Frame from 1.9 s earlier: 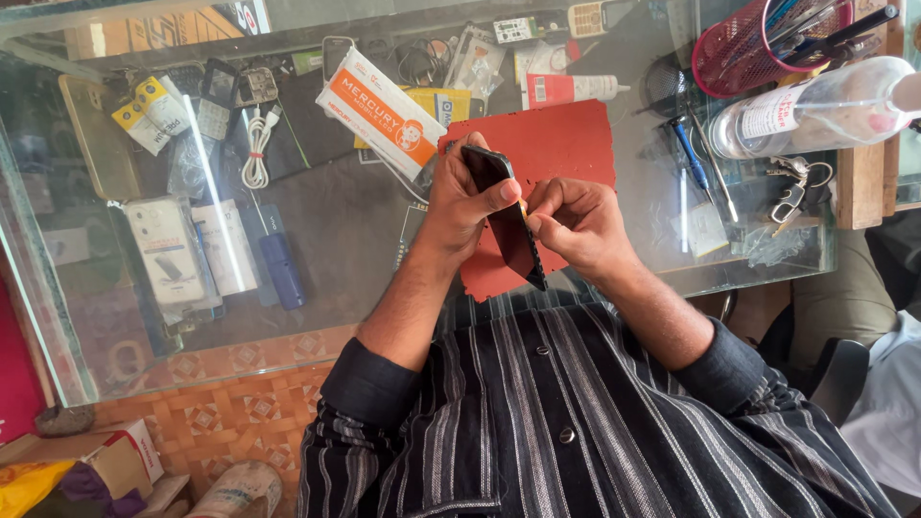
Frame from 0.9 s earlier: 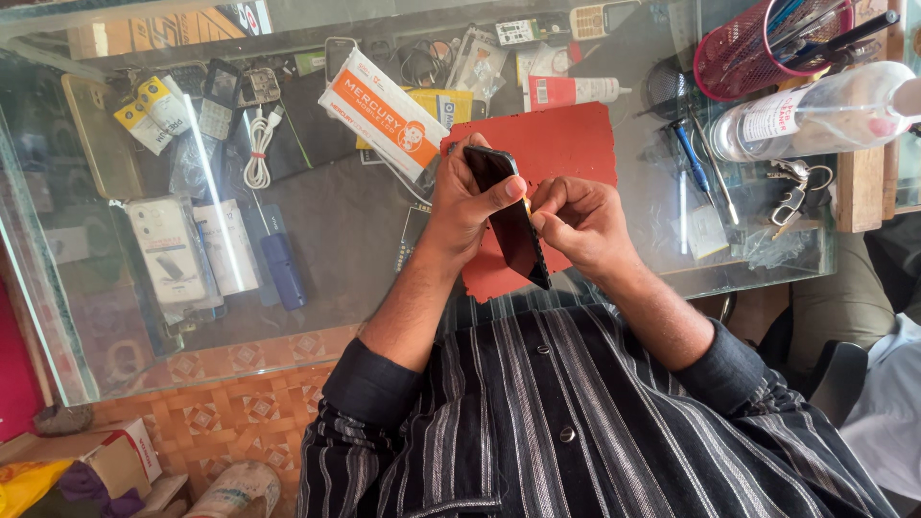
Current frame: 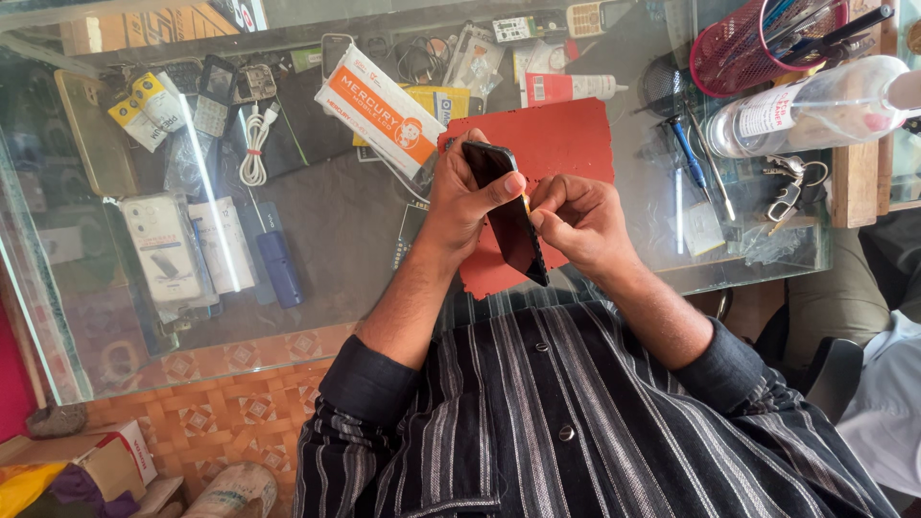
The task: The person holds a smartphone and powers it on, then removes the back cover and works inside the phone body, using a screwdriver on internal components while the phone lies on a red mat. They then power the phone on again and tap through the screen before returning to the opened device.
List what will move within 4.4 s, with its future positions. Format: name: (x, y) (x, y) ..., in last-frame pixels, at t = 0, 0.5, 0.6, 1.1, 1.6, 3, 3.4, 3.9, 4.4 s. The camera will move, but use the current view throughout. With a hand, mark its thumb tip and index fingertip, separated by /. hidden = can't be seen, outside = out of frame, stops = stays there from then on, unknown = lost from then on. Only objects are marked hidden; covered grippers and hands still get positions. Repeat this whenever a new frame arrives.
black POCO smartphone: (507, 213) (507, 213) (507, 214) (507, 214) (507, 214) (524, 197) (535, 190) (553, 187) (552, 178)
left hand: (519, 180)/(487, 165) (520, 182)/(489, 164) (521, 182)/(488, 164) (521, 183)/(487, 166) (521, 183)/(487, 166) (507, 148)/(511, 131) (478, 134)/(522, 132) (441, 143)/(441, 136) (491, 185)/(461, 134)
right hand: (533, 215)/(548, 223) (534, 217)/(551, 225) (534, 218)/(551, 224) (535, 218)/(550, 226) (534, 219)/(550, 225) (575, 192)/(558, 187) (578, 187)/(559, 172) (594, 185)/(564, 170) (598, 178)/(562, 159)

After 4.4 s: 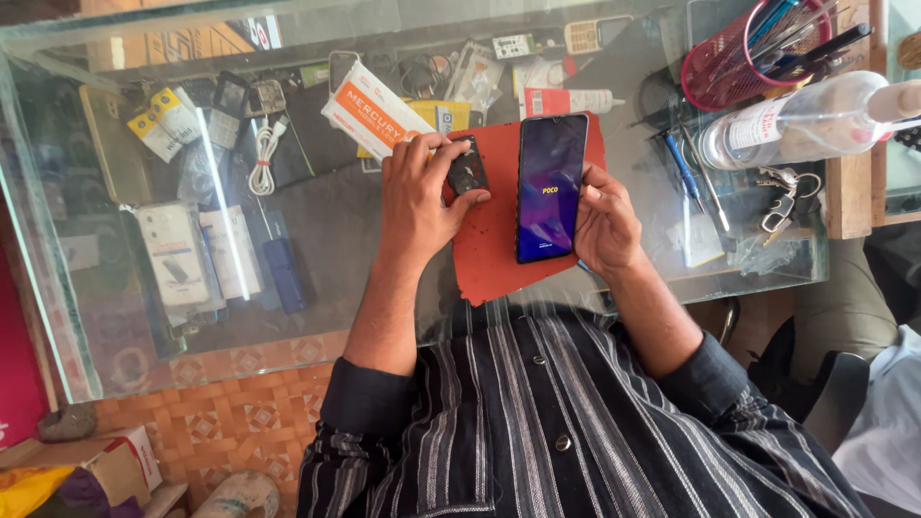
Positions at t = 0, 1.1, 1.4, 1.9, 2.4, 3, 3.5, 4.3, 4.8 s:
black POCO smartphone: (550, 189) (542, 154) (535, 160) (536, 153) (524, 118) (524, 122) (520, 126) stops
left hand: (490, 195)/(462, 146) (488, 76)/(572, 87) (479, 86)/(564, 93) (483, 87)/(561, 87) (474, 53)/(552, 56) (470, 56)/(553, 64) (466, 65)/(518, 61) (472, 63)/(544, 67) (471, 63)/(544, 68)
right hand: (595, 188)/(560, 170) (580, 159)/(553, 132) (576, 156)/(544, 142) (577, 126)/(546, 122) (565, 94)/(537, 93) (569, 99)/(547, 96) (563, 96)/(530, 98) (563, 99)/(529, 101) (562, 104)/(533, 106)

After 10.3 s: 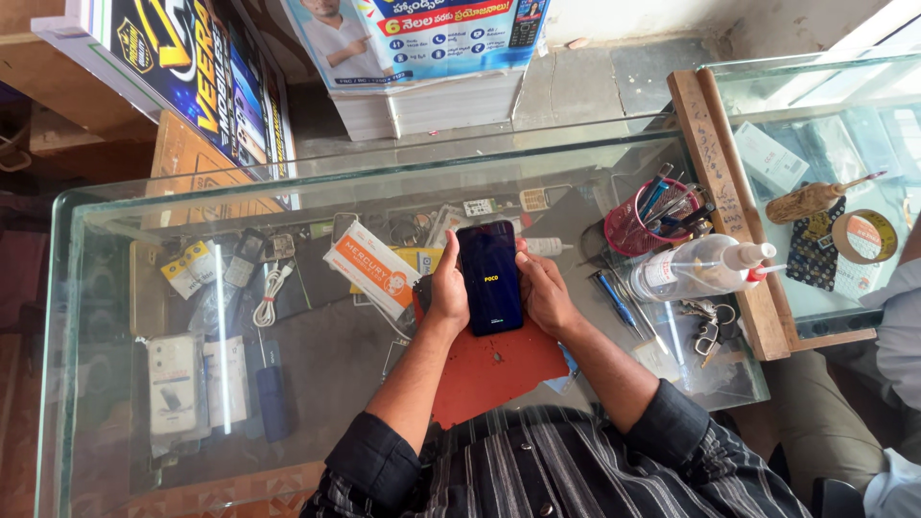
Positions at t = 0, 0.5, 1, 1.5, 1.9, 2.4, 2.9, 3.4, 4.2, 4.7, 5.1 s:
black POCO smartphone: (491, 278) (489, 278) (469, 280) (466, 280) (478, 279) (489, 275) stops
left hand: (449, 228)/(503, 230) (446, 231)/(499, 233) (426, 233)/(464, 231) (421, 232)/(468, 233) (433, 235)/(464, 229) (446, 230)/(502, 229) (447, 228)/(496, 227) (449, 228)/(505, 227) (448, 230)/(493, 228) (450, 229)/(510, 233) (451, 230)/(511, 237)
right hand: (521, 253)/(495, 257) (520, 255)/(495, 260) (496, 255)/(486, 275) (494, 258)/(486, 276) (509, 260)/(497, 276) (522, 255)/(497, 257) (523, 253)/(498, 253) (524, 252)/(496, 250) (537, 247)/(504, 248) (526, 252)/(507, 255) (526, 249)/(505, 258)

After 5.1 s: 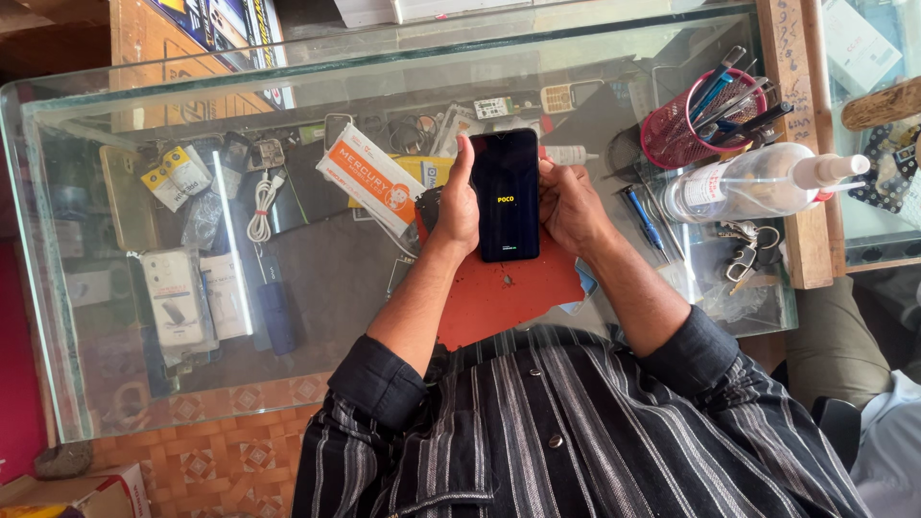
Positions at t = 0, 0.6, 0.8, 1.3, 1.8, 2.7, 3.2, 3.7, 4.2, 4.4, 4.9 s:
left hand: (459, 136)/(528, 144) (459, 135)/(513, 133) (461, 137)/(515, 136) (458, 138)/(498, 129) (457, 134)/(505, 126) (459, 130)/(525, 133) (462, 136)/(490, 122) (459, 139)/(489, 124) (463, 135)/(526, 138) (509, 147)/(530, 144) (445, 133)/(523, 130)
right hand: (544, 159)/(520, 169) (544, 157)/(519, 163) (545, 158)/(520, 164) (546, 157)/(516, 162) (547, 155)/(518, 158) (550, 154)/(517, 156) (549, 154)/(517, 159) (548, 154)/(518, 159) (511, 195)/(505, 179) (509, 195)/(505, 182) (518, 166)/(511, 184)

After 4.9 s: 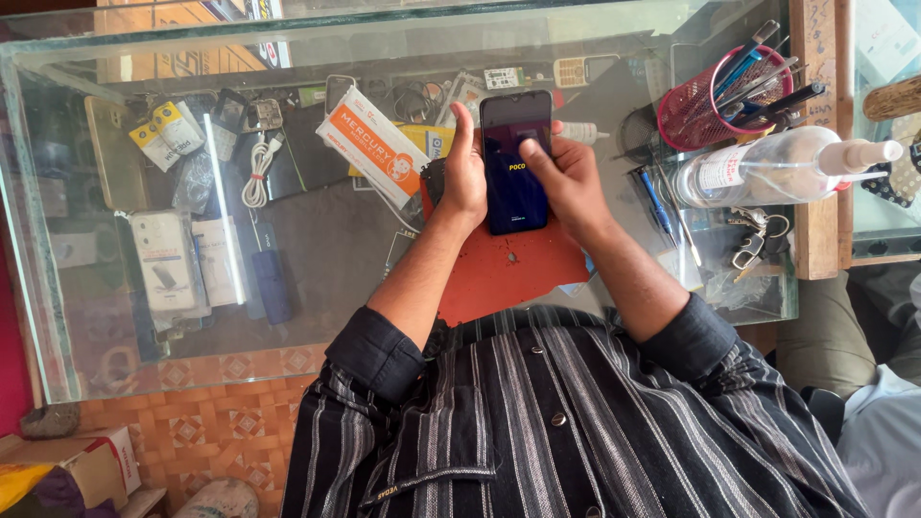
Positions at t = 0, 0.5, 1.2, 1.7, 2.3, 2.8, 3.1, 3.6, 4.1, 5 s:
left hand: (453, 101)/(534, 102) (454, 101)/(534, 105) (465, 110)/(519, 109) (467, 114)/(533, 117) (472, 106)/(546, 110) (468, 109)/(506, 97) (468, 108)/(514, 101) (469, 109)/(501, 97) (469, 108)/(510, 97) (472, 110)/(493, 97)
right hand: (527, 141)/(518, 160) (504, 184)/(509, 149) (566, 127)/(527, 130) (570, 124)/(533, 122) (547, 146)/(522, 156) (575, 128)/(535, 132) (574, 128)/(535, 132) (573, 127)/(534, 127) (566, 127)/(529, 128) (567, 127)/(524, 131)

